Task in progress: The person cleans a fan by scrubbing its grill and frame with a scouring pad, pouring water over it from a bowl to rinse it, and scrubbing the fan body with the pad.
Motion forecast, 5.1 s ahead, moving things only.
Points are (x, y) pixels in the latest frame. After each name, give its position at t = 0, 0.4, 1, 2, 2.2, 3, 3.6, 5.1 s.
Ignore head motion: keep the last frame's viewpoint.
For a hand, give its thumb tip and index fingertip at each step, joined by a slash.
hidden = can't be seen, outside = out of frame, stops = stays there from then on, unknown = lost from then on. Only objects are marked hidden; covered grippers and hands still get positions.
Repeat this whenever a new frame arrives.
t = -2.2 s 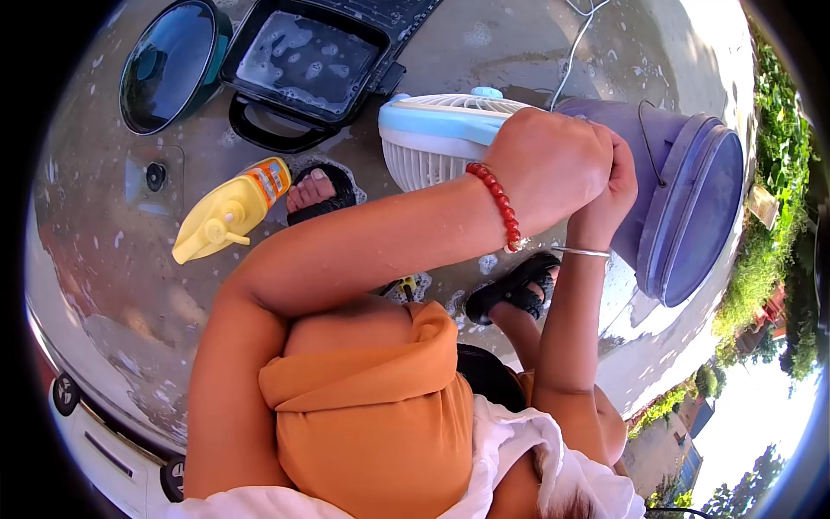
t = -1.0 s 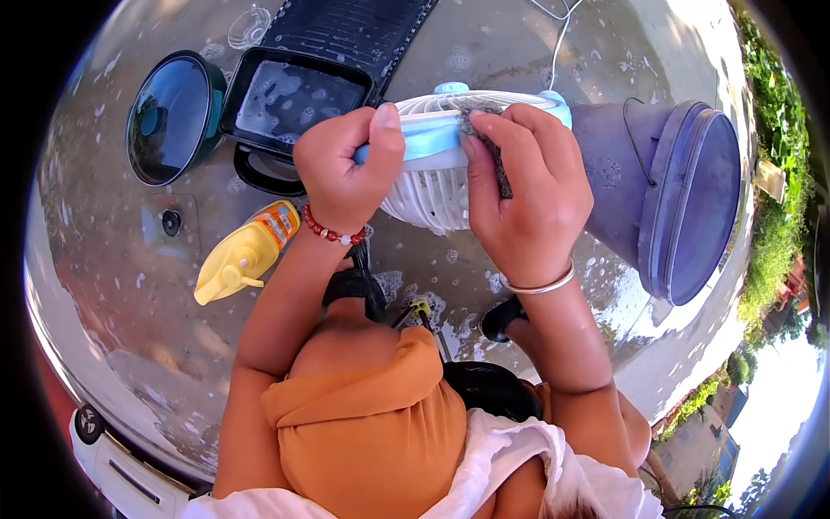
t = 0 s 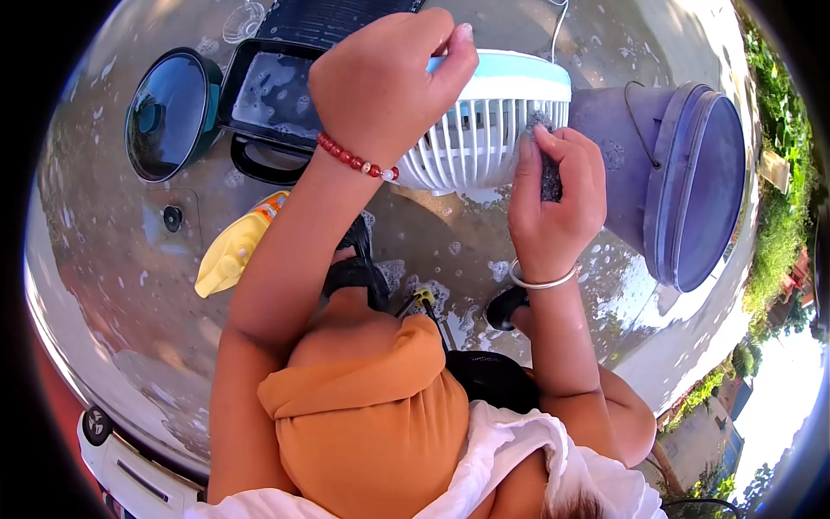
white and blue fan: (467, 123) (480, 105) (475, 107) (472, 95) (467, 89) (464, 112) (462, 113) (461, 92)
steel wool scouring pad: (547, 162) (555, 163) (564, 126) (563, 128) (561, 164) (547, 155) (537, 175) (510, 186)
left hand: (460, 37)/(432, 58) (478, 2)/(452, 23) (471, 13)/(449, 29) outside/(445, 9) outside/(446, 2) (469, 13)/(448, 28) (469, 9)/(446, 26) outside/(428, 3)
right hand: (527, 135)/(539, 130) (536, 140)/(546, 132) (542, 100)/(553, 97) (540, 103)/(549, 95) (543, 143)/(551, 136) (527, 129)/(534, 124) (516, 151)/(522, 147) (498, 161)/(506, 153)

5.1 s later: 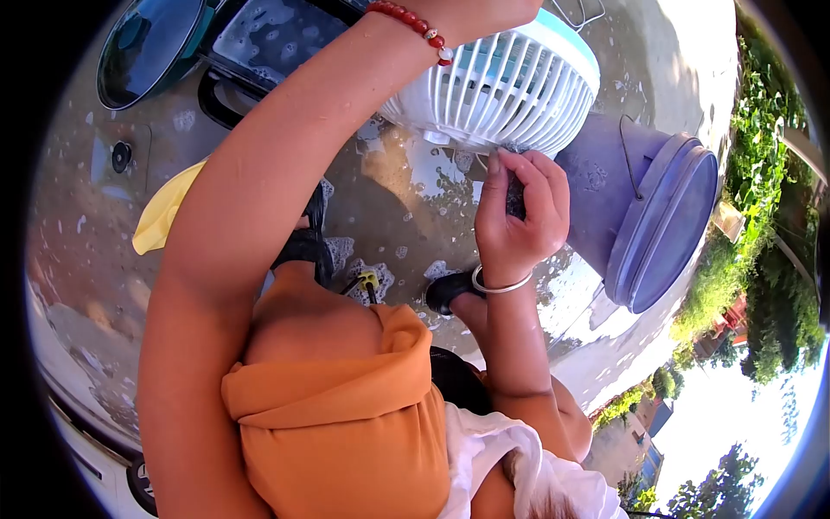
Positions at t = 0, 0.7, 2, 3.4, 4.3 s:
white and blue fan: (490, 80) (493, 90) (502, 108) (497, 80) (505, 83)
steel wool scouring pad: (514, 187) (567, 139) (586, 132) (564, 140) (565, 118)
left hand: outside outside (559, 29)/(535, 30) outside outside
right hand: (507, 159)/(519, 153) (547, 117)/(554, 111) (572, 119)/(582, 159) (548, 135)/(559, 189) (553, 113)/(566, 169)

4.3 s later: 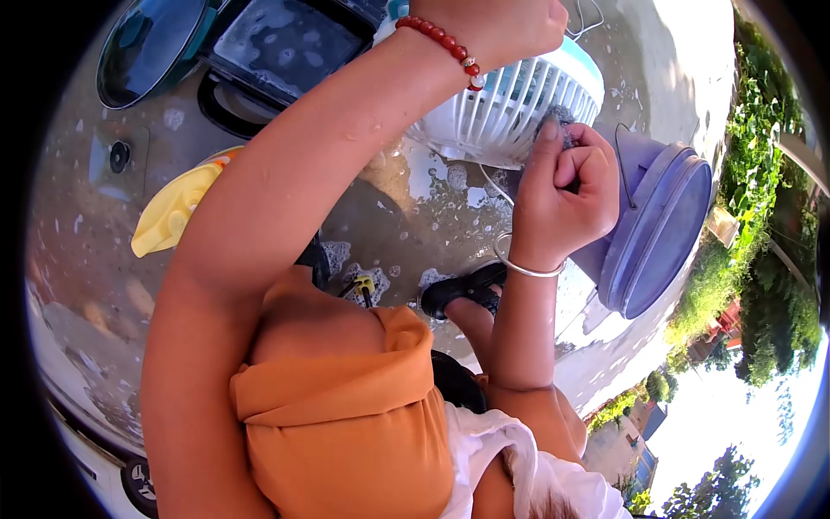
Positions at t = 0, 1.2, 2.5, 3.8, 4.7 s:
white and blue fan: (503, 93) (511, 105) (505, 92) (510, 107) (506, 116)
steel wool scouring pad: (562, 130) (582, 125) (539, 155) (585, 89) (589, 97)
left hand: outside/(528, 5) (562, 23)/(538, 28) outside/(521, 3) (564, 21)/(545, 24) (562, 34)/(542, 34)
right hand: (549, 125)/(561, 180) (579, 125)/(588, 164) (522, 145)/(527, 197) (573, 97)/(588, 138) (573, 99)/(586, 143)

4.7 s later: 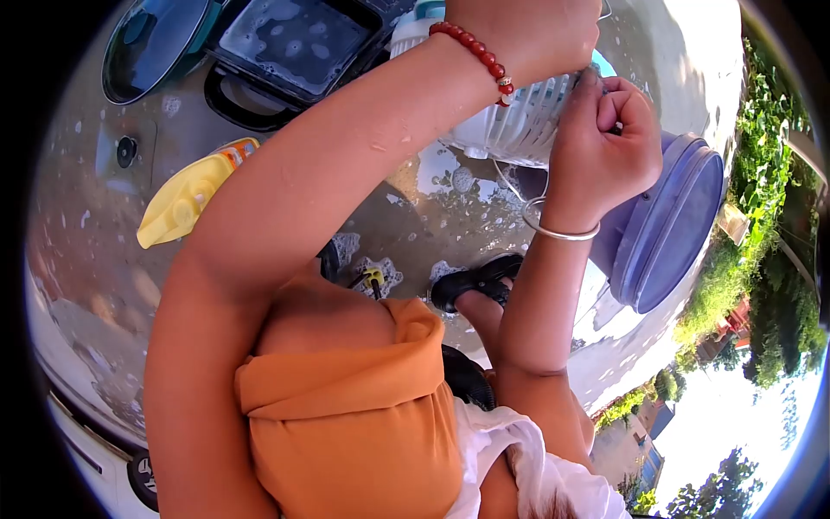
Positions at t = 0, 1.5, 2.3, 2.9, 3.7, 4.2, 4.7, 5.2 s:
white and blue fan: (516, 104) (513, 82) (514, 83) (510, 65) (516, 74) (522, 86) stops
steel wool scouring pad: (599, 83) (582, 81) (583, 68) (561, 125) (579, 113) (580, 129) (573, 146) (571, 152)
left hand: (570, 20)/(550, 21) outside outside (582, 8)/outside (594, 8)/(556, 4) (588, 22)/(551, 17) (585, 32)/(549, 30) (590, 30)/(560, 19)
right hand: (584, 85)/(598, 129) (565, 74)/(574, 121) (559, 66)/(570, 114) (534, 124)/(555, 106) (557, 101)/(578, 77) (562, 108)/(576, 92) (560, 130)/(572, 114) (558, 133)/(569, 122)

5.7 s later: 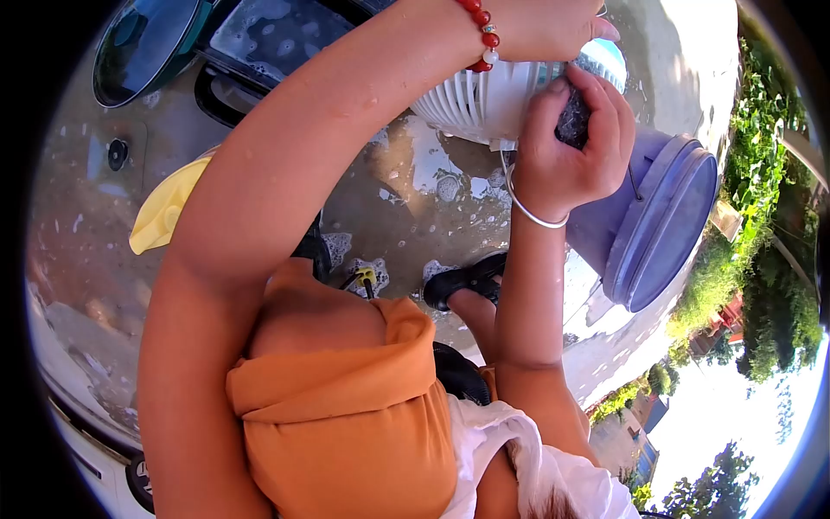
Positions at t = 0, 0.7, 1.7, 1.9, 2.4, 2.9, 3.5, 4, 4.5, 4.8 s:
white and blue fan: (512, 83) (513, 86) (505, 71) (510, 77) (510, 77) (512, 73) (514, 71) (509, 60) (483, 64) (512, 67)
steel wool scouring pad: (572, 114) (541, 164) (565, 109) (531, 153) (531, 150) (529, 166) (507, 144) (526, 111) (530, 74) (517, 154)
left hand: (600, 33)/(564, 19) (597, 26)/(566, 17) (596, 5)/(563, 3) (594, 7)/(558, 3) (591, 12)/(559, 3) (597, 3)/outside outside outside outside outside
right hand: (557, 87)/(573, 74) (525, 148)/(535, 137) (555, 77)/(563, 72) (517, 134)/(521, 135) (517, 137)/(518, 136) (518, 148)/(520, 145) (497, 137)/(495, 136) (516, 97)/(517, 96) (518, 52)/(515, 49) (507, 134)/(508, 136)

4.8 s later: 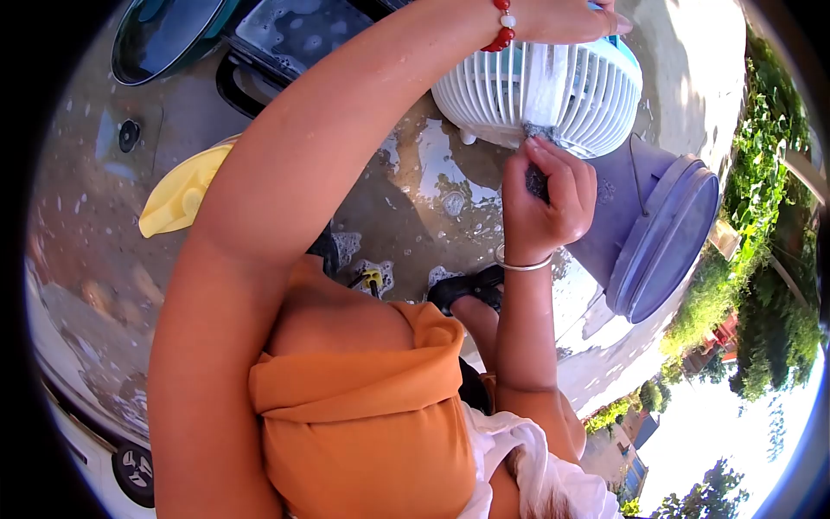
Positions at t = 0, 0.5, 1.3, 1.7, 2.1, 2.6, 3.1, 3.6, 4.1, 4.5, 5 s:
white and blue fan: (537, 83) (539, 87) (547, 89) (541, 86) (521, 78) (524, 121) (535, 118) (546, 98) (543, 101) (532, 107) (500, 76)
steel wool scouring pad: (538, 166) (540, 163) (612, 153) (597, 182) (559, 177) (605, 134) (577, 174) (562, 179) (601, 159) (605, 136) (581, 117)
left hand: (621, 24)/(602, 19) (618, 25)/(583, 19) (624, 50)/(584, 15) (603, 32)/(557, 2) (514, 2)/(483, 2) (568, 51)/(541, 55) (569, 33)/(529, 44) (572, 7)/(527, 14) (573, 14)/(530, 22) (555, 14)/(514, 32) outside/(445, 4)
right hand: (529, 146)/(531, 148) (530, 148)/(535, 151) (596, 137)/(622, 129) (587, 165)/(606, 163) (551, 159)/(572, 150) (594, 117)/(613, 106) (564, 154)/(586, 145) (549, 163)/(571, 158) (590, 140)/(607, 135) (596, 122)/(609, 116) (568, 100)/(582, 92)

